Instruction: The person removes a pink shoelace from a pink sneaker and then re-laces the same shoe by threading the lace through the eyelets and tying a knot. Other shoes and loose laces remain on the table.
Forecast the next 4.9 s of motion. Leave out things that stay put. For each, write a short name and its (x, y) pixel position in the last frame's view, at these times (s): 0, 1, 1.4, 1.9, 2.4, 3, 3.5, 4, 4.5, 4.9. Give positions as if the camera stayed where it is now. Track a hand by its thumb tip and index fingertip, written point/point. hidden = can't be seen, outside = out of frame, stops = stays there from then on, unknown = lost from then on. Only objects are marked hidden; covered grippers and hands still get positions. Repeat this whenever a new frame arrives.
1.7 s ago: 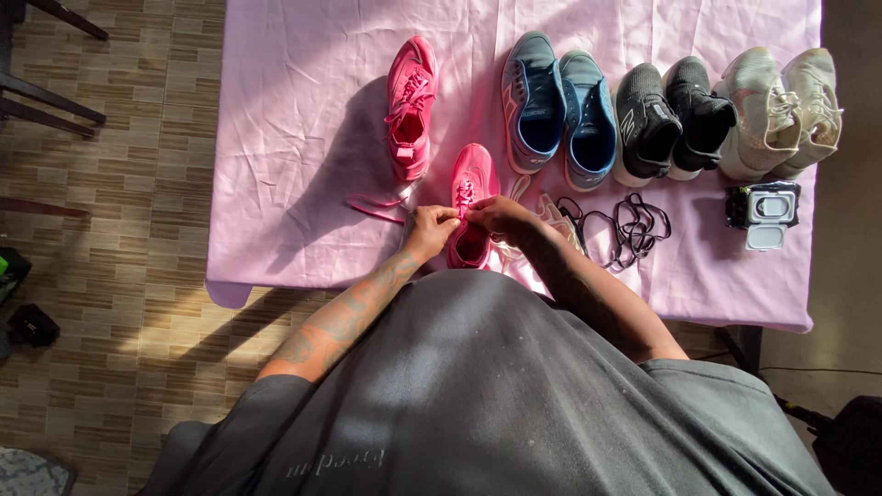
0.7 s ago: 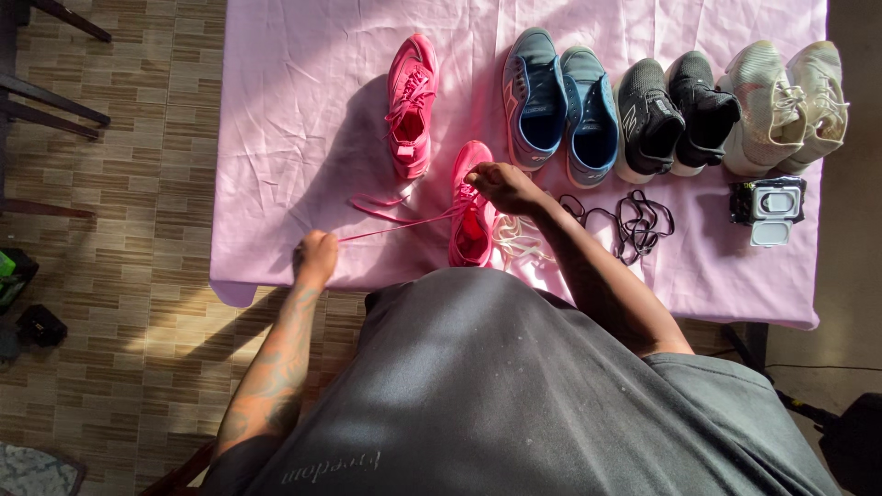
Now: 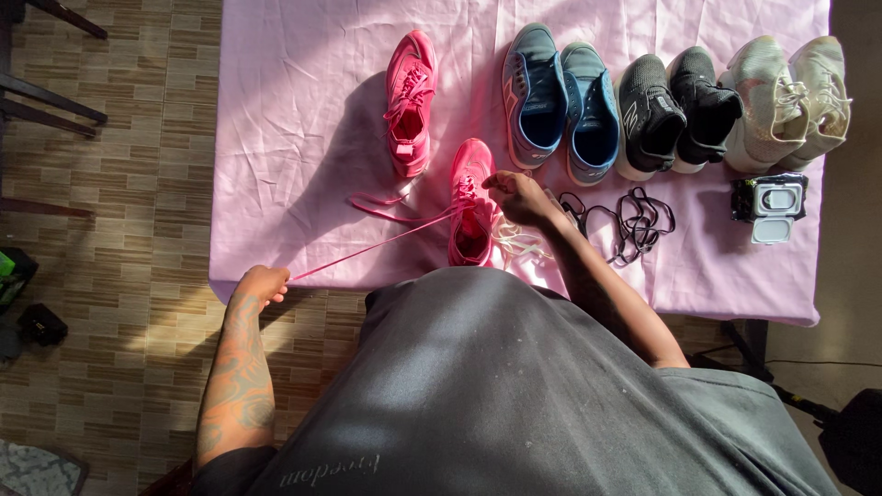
pink shoelace: (430, 223) (451, 209) (462, 205) (476, 201) stops
left hand: (284, 277)/(282, 286) (422, 190)/(419, 189) (476, 192)/(475, 187) (476, 184)/(474, 179) (473, 188)/(470, 182) (474, 188)/(475, 184) (479, 197)/(477, 194) stops
right hand: (490, 191)/(486, 187) (472, 224)/(490, 220) (472, 231)/(497, 210) (504, 217)/(497, 196) (492, 204)/(495, 208) (483, 206)/(488, 201) (488, 206)/(489, 206) (486, 209)/(490, 210) (484, 208)/(488, 209) (482, 206)/(482, 207)

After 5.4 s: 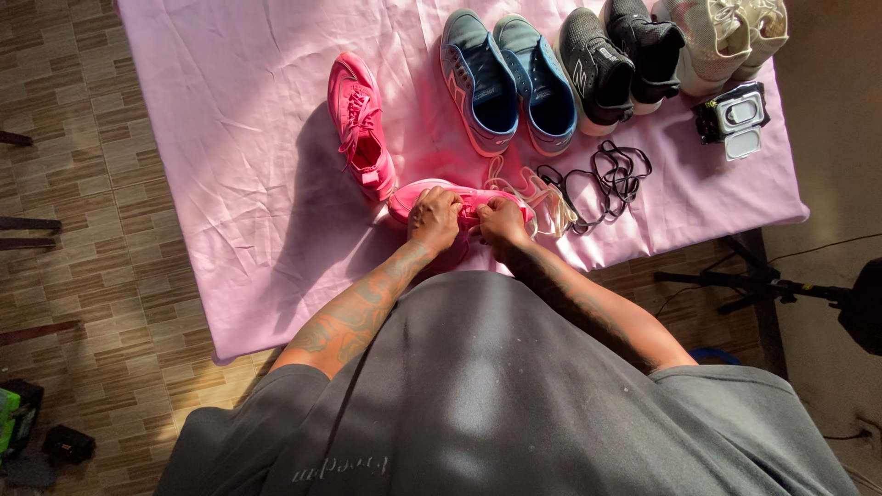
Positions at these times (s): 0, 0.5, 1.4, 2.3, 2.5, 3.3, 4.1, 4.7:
pink sneaker: (462, 207) (456, 204) (460, 197) (446, 194) (442, 188) (436, 187) (448, 187) (450, 185)
pink shoelace: (467, 208) (463, 198) (454, 196) (469, 209) (437, 182) (424, 187) (451, 180) (457, 189)
left hand: (459, 205)/(457, 204) (460, 219)/(450, 189) (434, 201)/(452, 175) (436, 177)/(451, 157) (447, 195)/(453, 198) (452, 191)/(455, 175) (448, 177)/(450, 173) (452, 185)/(451, 182)
right hand: (479, 203)/(473, 212) (479, 192)/(481, 189) (465, 196)/(471, 195) (476, 208)/(485, 216) (479, 196)/(481, 196) (452, 190)/(463, 187) (463, 183)/(471, 182) (456, 191)/(466, 198)

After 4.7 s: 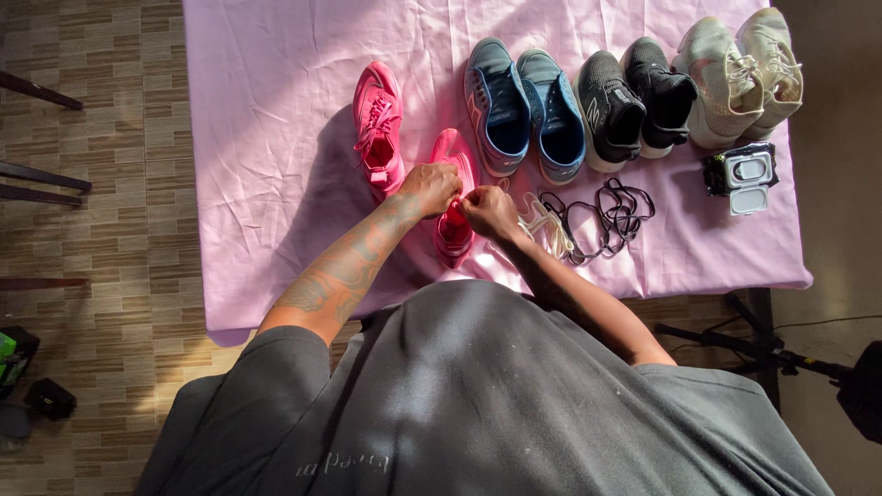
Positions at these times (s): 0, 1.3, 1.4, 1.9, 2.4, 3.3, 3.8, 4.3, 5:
pink shoelace: (459, 198) (507, 189) (507, 198) (449, 191) (446, 189) (449, 187) (448, 187) (451, 193) (445, 211)
left hand: (455, 195)/(455, 193) (450, 202)/(431, 182) (453, 199)/(439, 190) (417, 190)/(415, 198) (415, 216)/(401, 202) (443, 203)/(435, 186) (453, 204)/(464, 191) (446, 210)/(431, 207) (258, 143)/(272, 138)
right hand: (457, 199)/(466, 208) (705, 188)/(692, 188) (669, 180)/(658, 178) (465, 199)/(483, 185) (468, 203)/(474, 205) (472, 210)/(483, 209) (467, 216)/(476, 214) (467, 218)/(480, 208) (578, 144)/(567, 145)

